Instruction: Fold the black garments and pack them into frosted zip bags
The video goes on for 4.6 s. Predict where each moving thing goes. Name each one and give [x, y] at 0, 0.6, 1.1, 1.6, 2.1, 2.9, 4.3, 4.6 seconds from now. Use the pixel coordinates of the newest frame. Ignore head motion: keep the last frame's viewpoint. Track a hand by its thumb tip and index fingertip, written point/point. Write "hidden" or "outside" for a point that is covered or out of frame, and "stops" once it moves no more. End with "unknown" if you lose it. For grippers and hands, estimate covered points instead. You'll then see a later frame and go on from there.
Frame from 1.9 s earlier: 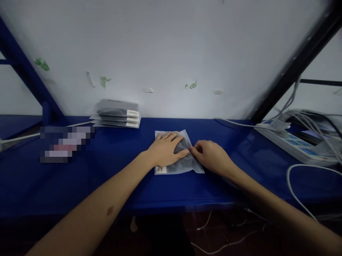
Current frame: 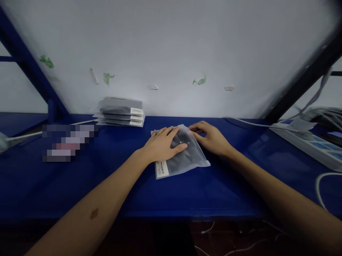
frosted zip bag with label: [178, 154] [182, 154] [172, 152] [137, 150] [138, 150] [106, 148] stops
black garment: [180, 154] [183, 154] [205, 137] [190, 138] [190, 138] [192, 135] [186, 132] [187, 135]
left hand: [188, 145]/[180, 128] [188, 145]/[179, 126] [178, 145]/[177, 132] [165, 133]/[162, 132] [172, 135]/[170, 134] [164, 132]/[159, 139] [153, 121]/[155, 120] [154, 122]/[157, 125]
right hand: [189, 133]/[187, 132] [184, 140]/[186, 140] [205, 125]/[211, 123] [183, 140]/[189, 141] [186, 145]/[189, 138] [223, 120]/[227, 112] [222, 120]/[220, 119] unknown

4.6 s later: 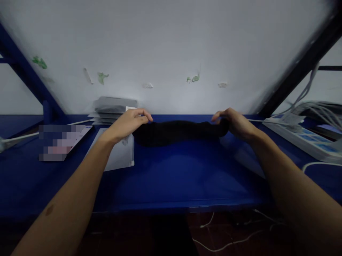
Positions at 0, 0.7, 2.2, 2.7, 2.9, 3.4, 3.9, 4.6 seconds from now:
black garment: [181, 132] [182, 143] [180, 147] [181, 149] stops
left hand: [148, 120]/[152, 124] [161, 136]/[165, 130] [155, 133]/[158, 132] [154, 122]/[153, 116] [163, 132]/[161, 126] [162, 135]/[160, 128] [162, 134]/[159, 130] [164, 137]/[161, 130]

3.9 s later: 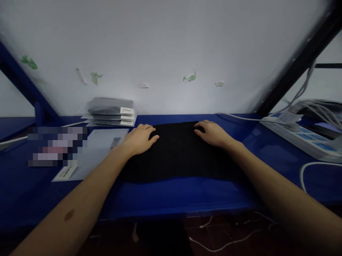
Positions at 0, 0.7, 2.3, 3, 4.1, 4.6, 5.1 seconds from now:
left hand: [158, 136]/[156, 131] [160, 138]/[157, 131] [155, 128]/[155, 125] [153, 123]/[153, 121] [159, 136]/[159, 133] [158, 137]/[161, 136] unknown
right hand: [196, 130]/[194, 127] [195, 132]/[193, 128] [200, 123]/[198, 119] [206, 119]/[204, 117] [206, 132]/[201, 129] [203, 138]/[197, 135] [203, 127]/[200, 130]

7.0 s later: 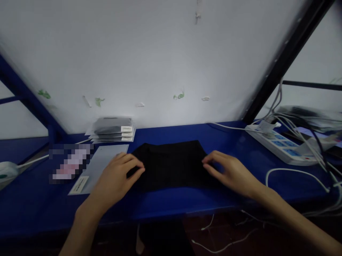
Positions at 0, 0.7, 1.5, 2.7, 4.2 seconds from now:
black garment: [172, 166] [171, 160] [167, 155] [167, 153] [163, 153]
left hand: [144, 168]/[143, 169] [128, 164]/[128, 167] [137, 148]/[137, 150] [137, 149]/[139, 147] [190, 177]/[185, 177]
right hand: [206, 165]/[203, 164] [214, 158]/[212, 156] [196, 141]/[195, 141] [198, 141]/[198, 142] [172, 131]/[170, 131]

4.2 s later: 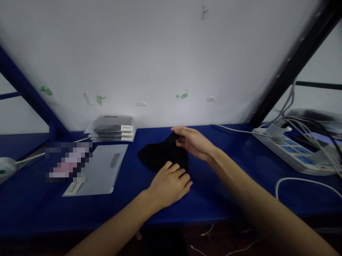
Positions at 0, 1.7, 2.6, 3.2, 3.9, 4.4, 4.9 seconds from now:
frosted zip bag with label: [100, 169] hidden [156, 142] [158, 141] [163, 139] [167, 140] [166, 139]
black garment: [165, 154] [187, 166] [191, 169] [174, 161] [174, 154] [177, 152] [174, 151]
right hand: [175, 131]/[172, 131] [180, 147]/[179, 144] [186, 150]/[181, 147] [169, 149]/[166, 150] [170, 149]/[170, 153] [172, 151]/[170, 154] [168, 156]/[165, 152]

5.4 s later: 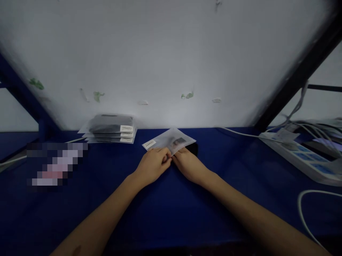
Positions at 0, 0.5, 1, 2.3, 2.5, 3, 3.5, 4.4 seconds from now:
frosted zip bag with label: [169, 142] [169, 141] [171, 140] [171, 143] [172, 143] [172, 143] [177, 141] [166, 140]
black garment: [184, 149] [182, 148] [172, 150] [174, 146] [174, 147] [173, 147] [179, 143] [166, 141]
left hand: [169, 160]/[170, 160] [166, 157]/[168, 157] [160, 152]/[157, 147] [155, 156]/[163, 149] [155, 157]/[163, 149] [161, 154]/[160, 154] [161, 153]/[165, 155] [142, 146]/[146, 149]
right hand: [171, 157]/[166, 156] [171, 158]/[163, 159] [185, 153]/[181, 140] [192, 147]/[187, 144] [193, 146]/[187, 144] [181, 152]/[176, 143] [168, 154]/[168, 155] [191, 146]/[192, 148]

